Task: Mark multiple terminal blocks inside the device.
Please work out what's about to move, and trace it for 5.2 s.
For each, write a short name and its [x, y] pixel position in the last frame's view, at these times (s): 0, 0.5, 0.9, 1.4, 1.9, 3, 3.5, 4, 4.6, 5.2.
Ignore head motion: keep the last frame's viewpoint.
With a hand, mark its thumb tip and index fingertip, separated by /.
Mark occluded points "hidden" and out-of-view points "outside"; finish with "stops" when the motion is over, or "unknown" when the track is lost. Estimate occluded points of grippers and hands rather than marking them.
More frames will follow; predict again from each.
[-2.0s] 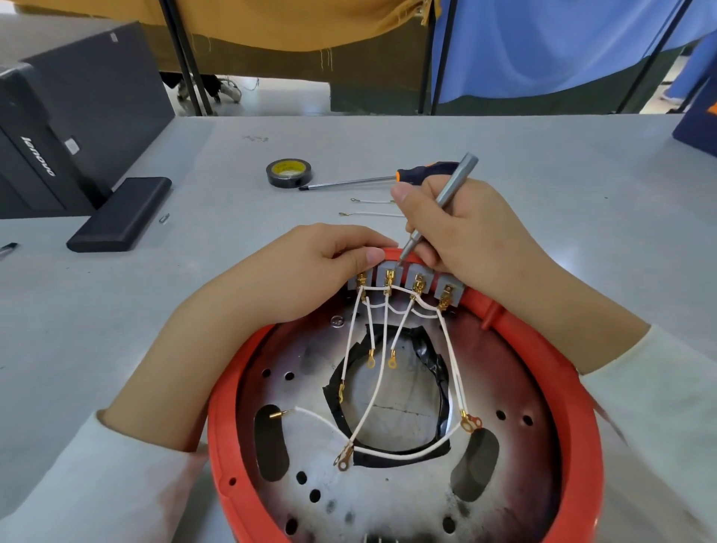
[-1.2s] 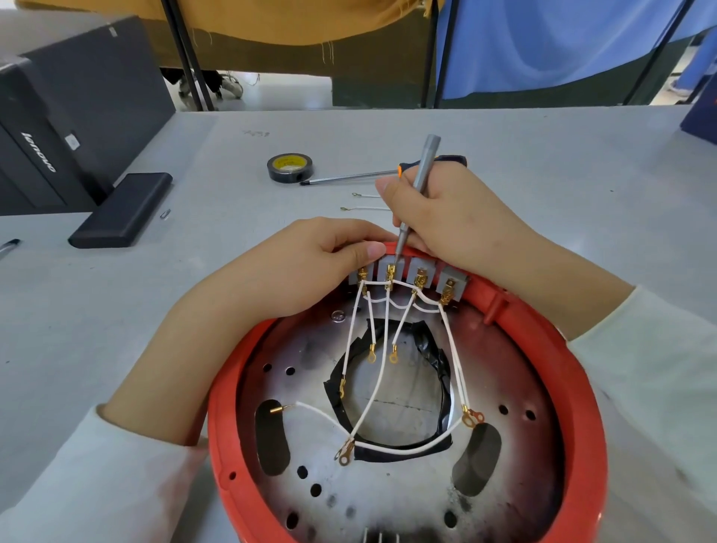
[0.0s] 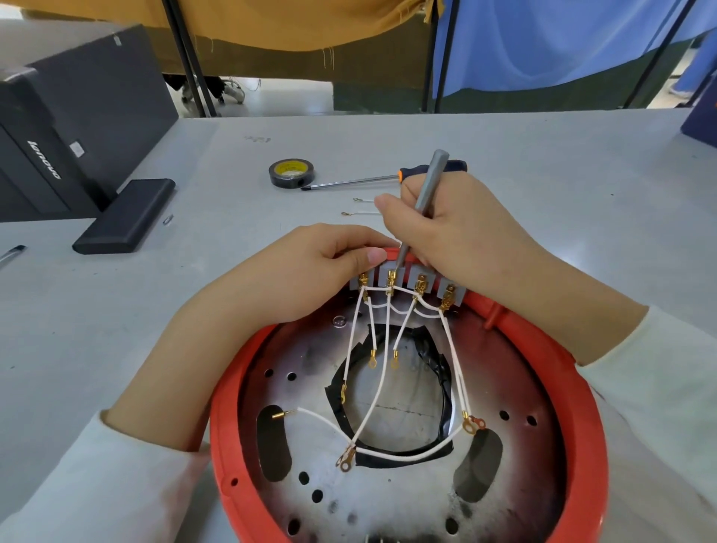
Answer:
silver precision screwdriver: [421, 204] [425, 203] [428, 201] [424, 202] [427, 204] [419, 214] [414, 219] [400, 203] [427, 192] [432, 204]
right hand: [377, 191]/[427, 223] [384, 174]/[414, 231] [394, 169]/[413, 228] [390, 172]/[404, 229] [387, 175]/[408, 232] [372, 197]/[421, 237] [369, 201]/[419, 238] [356, 185]/[391, 227] [376, 177]/[402, 219] [394, 188]/[429, 219]

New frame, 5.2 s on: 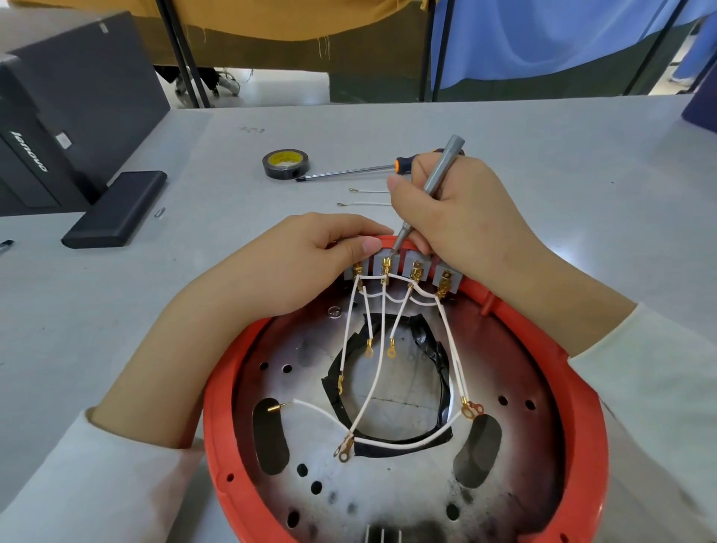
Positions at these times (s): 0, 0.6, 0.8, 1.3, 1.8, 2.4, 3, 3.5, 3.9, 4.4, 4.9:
silver precision screwdriver: [428, 190] [422, 186] [419, 187] [412, 196] [421, 186] [415, 191] [415, 189] [408, 195] [413, 192] [415, 187] [403, 193]
right hand: [389, 175]/[425, 206] [394, 179]/[426, 196] [389, 182]/[420, 198] [381, 198]/[403, 204] [391, 184]/[420, 199] [387, 190]/[418, 203] [388, 189]/[417, 200] [378, 197]/[401, 208] [381, 191]/[408, 202] [386, 182]/[417, 199] [372, 191]/[409, 199]

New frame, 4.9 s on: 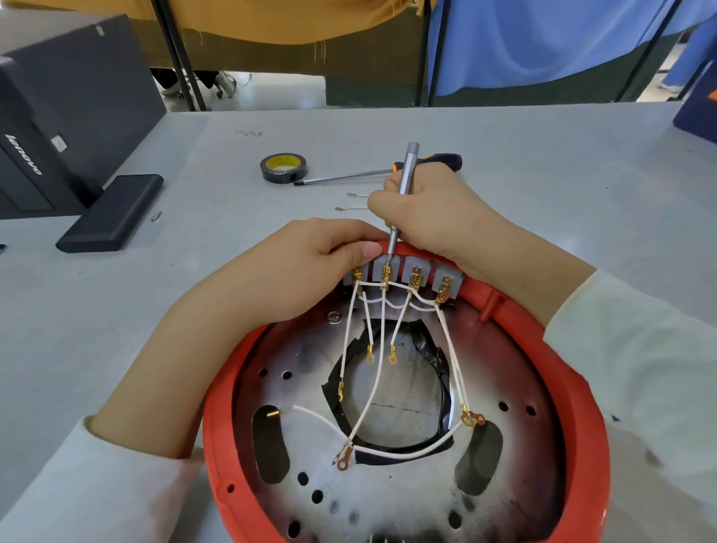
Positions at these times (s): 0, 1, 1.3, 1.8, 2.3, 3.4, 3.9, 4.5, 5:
silver precision screwdriver: [402, 198] [408, 193] [404, 198] [394, 203] [420, 176] [431, 201] [408, 196] [416, 193] [440, 202]
left hand: [378, 241]/[407, 241] [380, 241]/[407, 242] [380, 242]/[408, 240] [381, 243]/[406, 242] [380, 242]/[402, 246] [379, 243]/[404, 237] [380, 244]/[411, 241] [379, 241]/[404, 237] [389, 258]/[406, 242]
right hand: [371, 196]/[408, 205] [375, 199]/[408, 206] [372, 204]/[403, 213] [367, 208]/[389, 215] [370, 169]/[404, 190] [397, 204]/[424, 213] [379, 202]/[412, 204] [388, 194]/[414, 197] [401, 184]/[436, 206]

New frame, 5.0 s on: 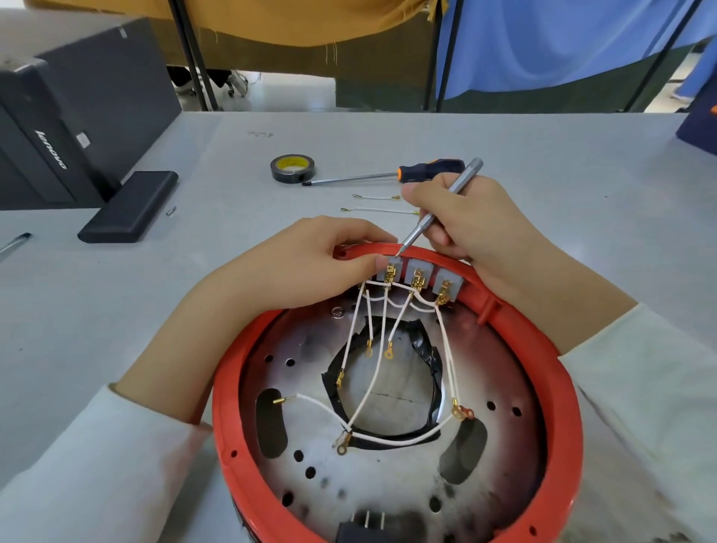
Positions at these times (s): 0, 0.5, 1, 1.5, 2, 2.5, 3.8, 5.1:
silver precision screwdriver: [439, 206] [486, 229] [462, 214] [447, 220] [432, 208] [416, 218] [421, 204] [424, 203]
round cooker base with red rim: [397, 403] [406, 428] [410, 437] [419, 442] [411, 430] [408, 422] stops
left hand: [390, 257]/[406, 243] [418, 284]/[408, 269] [426, 303]/[423, 278] [395, 302]/[423, 275] [393, 277]/[417, 253] [387, 273]/[416, 251] [384, 272]/[408, 251] [384, 274]/[406, 251]
right hand: [403, 188]/[434, 210] [456, 215]/[479, 229] [426, 200]/[460, 221] [410, 198]/[441, 226] [398, 184]/[436, 218] [376, 193]/[419, 222] [388, 175]/[419, 211] [395, 183]/[423, 211]

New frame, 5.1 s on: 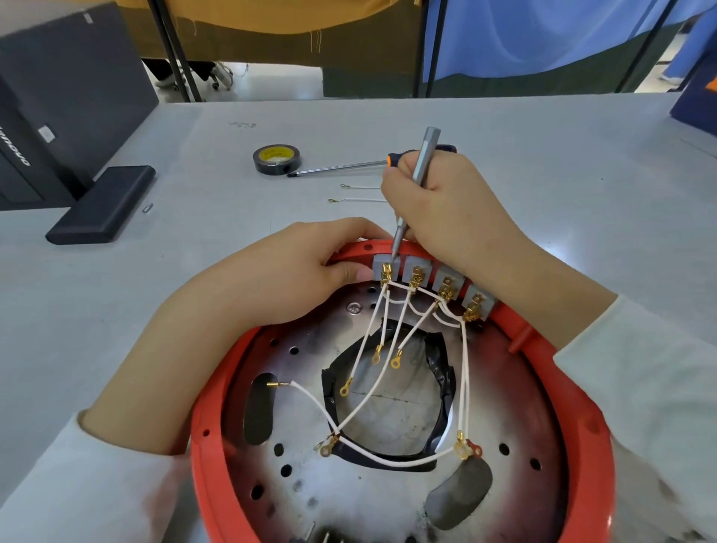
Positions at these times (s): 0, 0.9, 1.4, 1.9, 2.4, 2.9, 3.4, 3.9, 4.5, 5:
silver precision screwdriver: [414, 188] [412, 190] [415, 186] [408, 191] [412, 188] [407, 187] [404, 194] [416, 186] [398, 197] [405, 187]
right hand: [383, 167]/[414, 196] [386, 179]/[412, 199] [387, 171]/[418, 198] [385, 183]/[407, 205] [382, 182]/[410, 203] [377, 166]/[407, 201] [379, 180]/[395, 212] [386, 158]/[404, 199] [370, 184]/[391, 214] [373, 159]/[392, 208]

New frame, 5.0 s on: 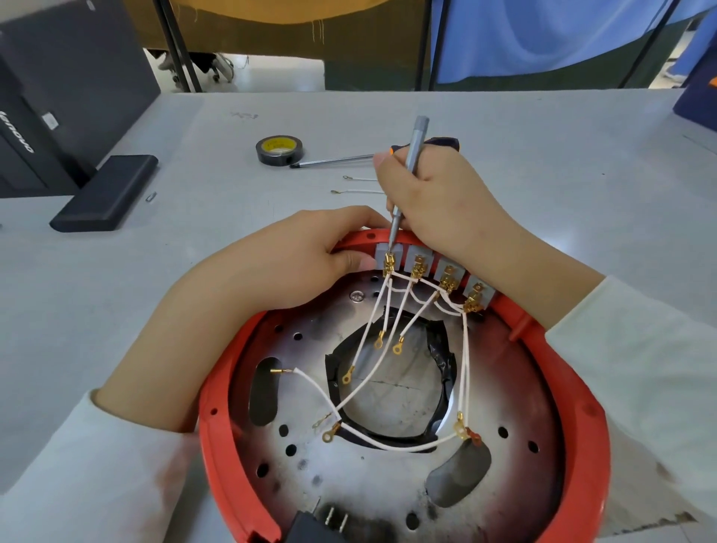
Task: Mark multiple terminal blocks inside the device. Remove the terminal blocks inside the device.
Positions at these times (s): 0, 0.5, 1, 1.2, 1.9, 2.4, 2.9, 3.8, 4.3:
silver precision screwdriver: [408, 177] [419, 172] [407, 180] [400, 189] [461, 208] [446, 264] [466, 234] [501, 213] [558, 180]
round cooker base with red rim: [404, 405] [404, 406] [403, 406] [402, 405] [400, 389] [399, 387] [402, 396] stops
white wire harness with brass terminals: [446, 329] [446, 329] [446, 329] [446, 329] [446, 329] [445, 332] [437, 301] [419, 205] [445, 181]
left hand: [377, 255]/[397, 229] [379, 256]/[397, 230] [375, 255]/[395, 226] [376, 256]/[397, 226] [345, 246]/[364, 228] [341, 245]/[360, 226] [370, 183]/[380, 246] [286, 137]/[304, 155] [328, 178]/[332, 206]
right hand: [377, 149]/[395, 197] [387, 145]/[404, 190] [376, 156]/[397, 201] [368, 167]/[392, 209] [392, 205]/[383, 222] [388, 296]/[399, 277] [400, 257]/[414, 247] [424, 229]/[468, 211] [471, 210]/[515, 187]

